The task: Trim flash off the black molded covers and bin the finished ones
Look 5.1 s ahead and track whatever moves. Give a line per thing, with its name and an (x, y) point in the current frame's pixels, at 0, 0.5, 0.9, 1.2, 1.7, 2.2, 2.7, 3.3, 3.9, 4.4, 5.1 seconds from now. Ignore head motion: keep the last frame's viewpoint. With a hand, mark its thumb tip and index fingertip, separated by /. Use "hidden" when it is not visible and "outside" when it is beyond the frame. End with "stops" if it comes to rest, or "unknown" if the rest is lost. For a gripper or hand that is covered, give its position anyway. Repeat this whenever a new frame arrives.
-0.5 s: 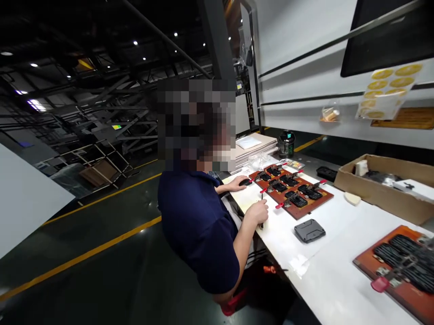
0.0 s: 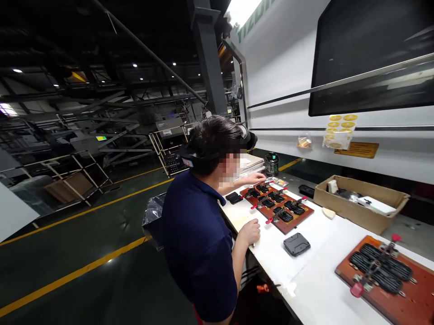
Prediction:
left hand: (265, 215)/(269, 222) outside outside outside outside outside outside outside outside outside outside

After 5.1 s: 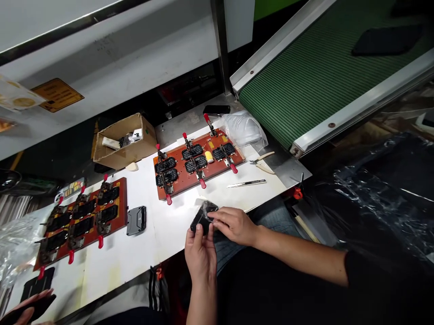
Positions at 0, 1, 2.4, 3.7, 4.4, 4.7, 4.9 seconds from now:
small black molded cover: (202, 219) (212, 215) hidden hidden hidden hidden hidden
long angular black cover: (387, 41) (387, 41) (387, 41) (367, 52) (205, 187) (122, 234) (128, 229)
left hand: (201, 224)/(198, 224) (204, 213)/(195, 209) unknown
right hand: (216, 223)/(208, 217) (223, 211)/(222, 207) unknown

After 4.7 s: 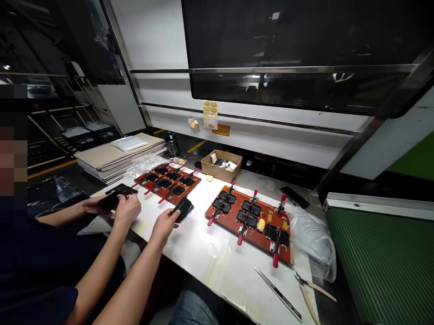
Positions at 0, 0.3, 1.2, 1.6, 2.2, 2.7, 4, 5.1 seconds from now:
small black molded cover: hidden hidden (244, 250) (247, 243) (276, 216) (277, 218) (281, 220) (281, 220)
left hand: (184, 209)/(184, 212) (181, 208)/(177, 209) (241, 247)/(249, 246) (245, 256)/(247, 240) (229, 254)/(232, 256) (229, 255)/(231, 257) (227, 255)/(231, 261) (227, 257)/(230, 262)

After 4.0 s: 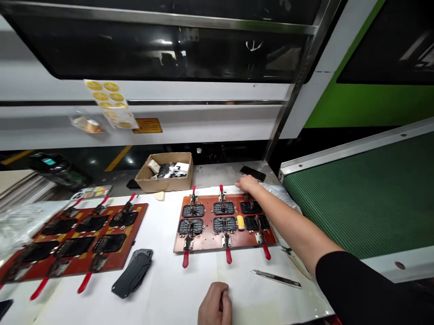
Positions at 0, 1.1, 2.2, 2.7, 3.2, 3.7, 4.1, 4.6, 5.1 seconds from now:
small black molded cover: (224, 208) (223, 210) outside outside outside outside outside (145, 268) (173, 195)
cream-handled flush cutters: (293, 256) hidden (293, 312) outside outside (296, 322) (305, 265) stops
slim metal utility knife: (277, 278) (277, 278) (277, 278) (277, 278) (277, 278) (277, 278) (277, 278) (266, 295) (269, 294)
left hand: (223, 292)/(229, 294) (223, 296)/(229, 296) outside/(225, 305) outside (126, 279)/(164, 260) outside outside/(238, 320) (188, 248)/(118, 243) (176, 198)/(179, 192)
right hand: (231, 185)/(235, 183) (226, 211)/(229, 211) outside/(284, 300) outside outside outside/(283, 299) (287, 269)/(282, 255) (268, 297)/(259, 288) (270, 301)/(265, 294)

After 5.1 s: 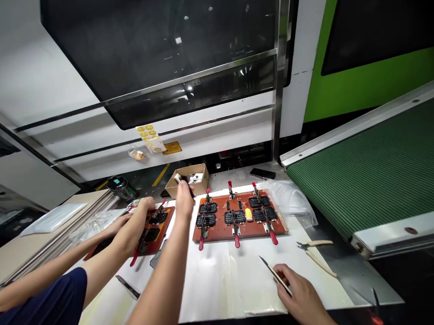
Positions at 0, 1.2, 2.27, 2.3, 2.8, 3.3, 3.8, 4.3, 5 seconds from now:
small black molded cover: (186, 186) (254, 316) (256, 318) (256, 318) (255, 315) outside outside outside (256, 312)
slim metal utility knife: (276, 275) (257, 304) (260, 306) (260, 306) (261, 305) (265, 295) (273, 292) (278, 288) (283, 300)
left hand: (185, 183)/(191, 185) outside/(257, 298) outside/(259, 301) outside/(259, 301) outside/(258, 300) outside/(264, 309) outside/(267, 310) outside/(267, 308) outside/(250, 286)
right hand: (280, 285)/(275, 278) outside/(261, 324) outside outside outside/(263, 321) (276, 309)/(268, 299) (268, 307)/outside (269, 303)/outside outside/(268, 311)

